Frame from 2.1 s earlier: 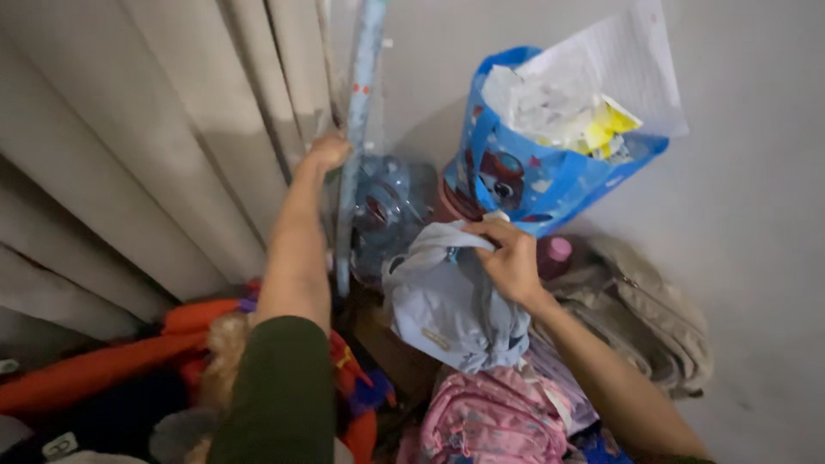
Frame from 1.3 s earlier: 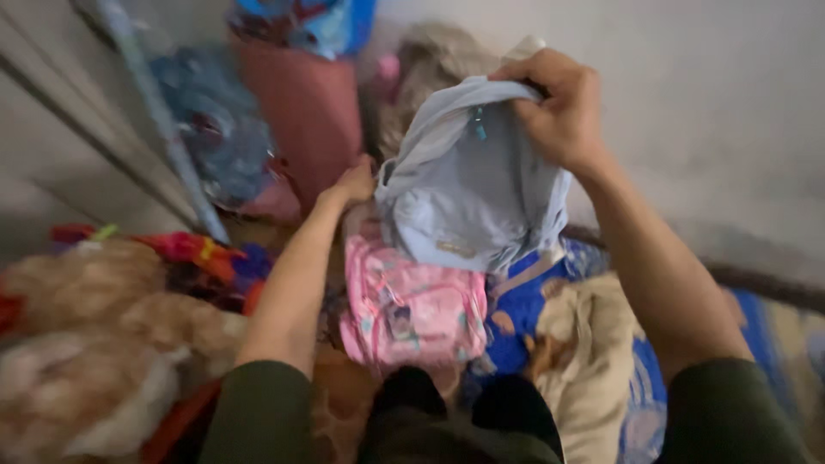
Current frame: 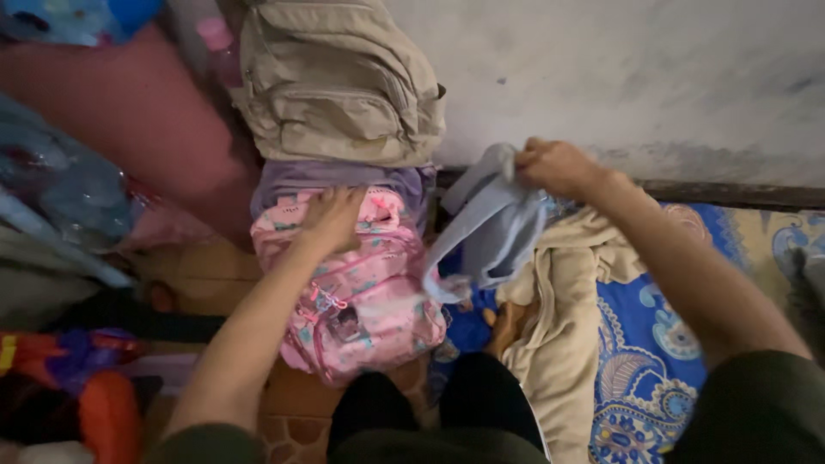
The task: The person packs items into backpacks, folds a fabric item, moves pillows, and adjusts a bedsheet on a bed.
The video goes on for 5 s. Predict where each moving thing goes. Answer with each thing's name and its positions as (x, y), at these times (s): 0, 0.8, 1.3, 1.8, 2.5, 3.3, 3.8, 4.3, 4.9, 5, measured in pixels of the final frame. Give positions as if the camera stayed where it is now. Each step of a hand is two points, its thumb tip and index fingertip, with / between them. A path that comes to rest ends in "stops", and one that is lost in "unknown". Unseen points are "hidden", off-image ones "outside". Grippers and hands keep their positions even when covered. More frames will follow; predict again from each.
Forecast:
light blue backpack: (496, 222) (482, 175) (517, 307) hidden hidden hidden hidden hidden hidden hidden
beige blanket with brown animal face: (561, 316) (561, 316) (561, 316) (561, 316) (572, 351) hidden hidden hidden hidden hidden
left hand: (361, 250)/(363, 187) (387, 211)/(398, 202) (436, 228)/(451, 184) (516, 321)/(515, 296) (517, 386)/(505, 343) (650, 362)/(632, 309) unknown
right hand: (533, 179)/(524, 178) (443, 188)/(427, 179) (468, 192)/(457, 164) (632, 336)/(639, 315) (501, 345)/(507, 335) outside unknown

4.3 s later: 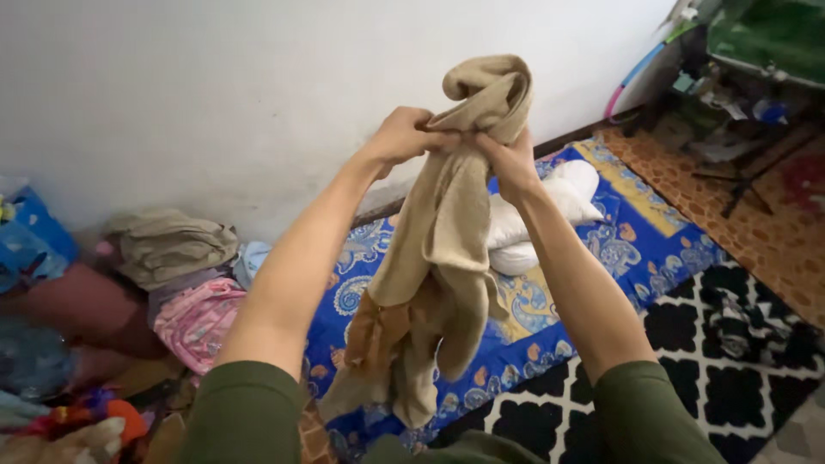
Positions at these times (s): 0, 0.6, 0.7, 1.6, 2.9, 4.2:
beige blanket with brown animal face: (438, 245) (445, 210) (429, 198) (424, 200) (460, 235) (431, 187)
left hand: (452, 143)/(439, 121) (449, 29)/(455, 9) (438, 29)/(445, 13) (474, 11)/(466, 23) (463, 122)/(461, 112) (341, 75)/(332, 69)
right hand: (472, 139)/(478, 111) (485, 155)/(477, 122) (507, 134)/(504, 119) (446, 140)/(466, 135) (487, 121)/(495, 139) (633, 114)/(633, 105)

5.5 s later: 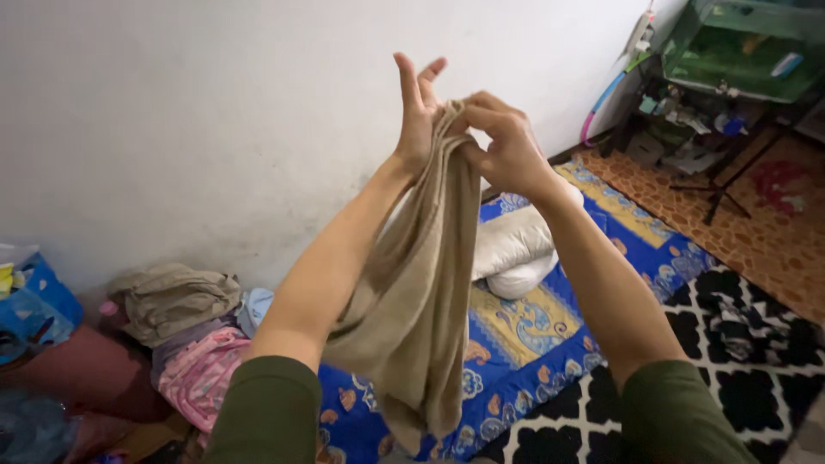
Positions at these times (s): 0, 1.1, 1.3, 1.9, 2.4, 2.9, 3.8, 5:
beige blanket with brown animal face: (412, 284) (425, 210) (418, 212) (403, 197) (434, 258) (451, 262) (411, 197) (450, 278)
left hand: (394, 69)/(450, 73) (275, 90)/(295, 82) (266, 67)/(288, 61) (247, 40)/(262, 37) (459, 139)/(456, 117) (435, 115)/(453, 105) (248, 93)/(256, 94) (451, 105)/(432, 69)
right hand: (466, 143)/(457, 129) (605, 80)/(611, 81) (600, 91)/(605, 89) (589, 88)/(589, 71) (474, 96)/(479, 89) (493, 154)/(472, 144) (569, 94)/(564, 80) (470, 116)/(458, 102)

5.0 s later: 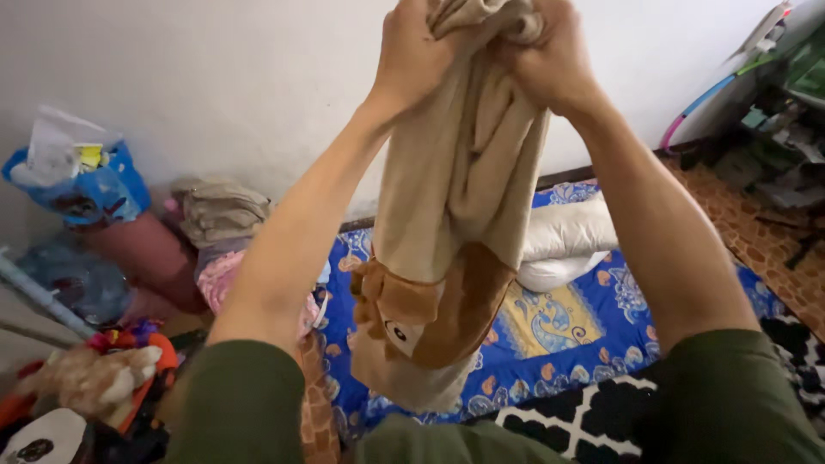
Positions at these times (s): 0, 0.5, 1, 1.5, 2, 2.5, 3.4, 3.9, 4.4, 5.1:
beige blanket with brown animal face: (445, 213) (498, 167) (495, 158) (464, 189) (457, 179) (441, 163) (406, 171) (436, 183) (442, 190) (428, 194)
left hand: (475, 36)/outside (448, 234)/(456, 204) (399, 177)/(394, 170) (470, 155)/(471, 153) (410, 13)/(427, 17) (348, 2)/(360, 7) (247, 68)/(243, 67) (312, 115)/(320, 113) (340, 108)/(333, 93) (341, 99)/(340, 93)

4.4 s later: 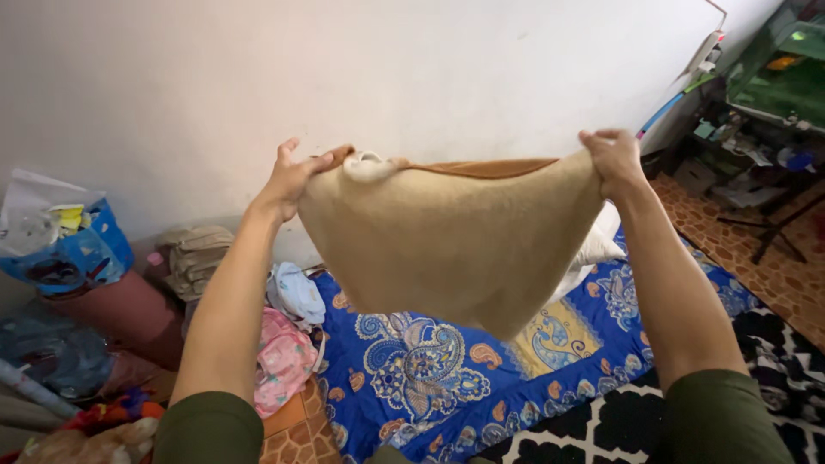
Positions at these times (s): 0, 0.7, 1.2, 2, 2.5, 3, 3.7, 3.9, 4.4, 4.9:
beige blanket with brown animal face: (445, 238) (429, 242) (442, 241) (449, 313) (462, 292) (460, 283) (460, 254) (453, 268) (444, 293) (443, 292)
left hand: (338, 167)/(327, 150) (336, 155)/(333, 148) (353, 190)/(348, 158) (362, 262)/(360, 260) (403, 254)/(408, 251) (405, 277)/(406, 273) (407, 234)/(407, 233) (404, 262)/(400, 266) (399, 315)/(392, 313) (406, 311)/(395, 313)
right hand: (584, 137)/(593, 139) (561, 172)/(561, 168) (573, 184)/(565, 166) (588, 265)/(580, 260) (544, 265)/(540, 260) (528, 289)/(527, 286) (524, 248)/(522, 242) (517, 275)/(515, 270) (489, 324)/(497, 319) (480, 308)/(501, 316)

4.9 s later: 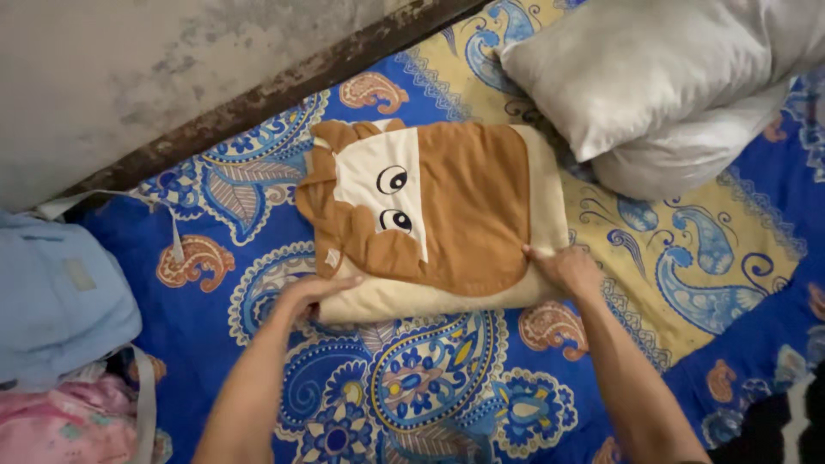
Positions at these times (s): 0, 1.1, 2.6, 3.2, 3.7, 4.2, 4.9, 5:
beige blanket with brown animal face: (436, 219) (437, 214) (437, 227) (418, 243) outside hidden hidden hidden
left hand: (357, 279)/(341, 276) (356, 239)/(352, 238) (342, 230)/(322, 235) (307, 232)/(289, 232) unknown
right hand: (525, 246)/(572, 252) (531, 226)/(542, 239) (540, 204)/(555, 201) (506, 206)/(509, 195) outside unknown

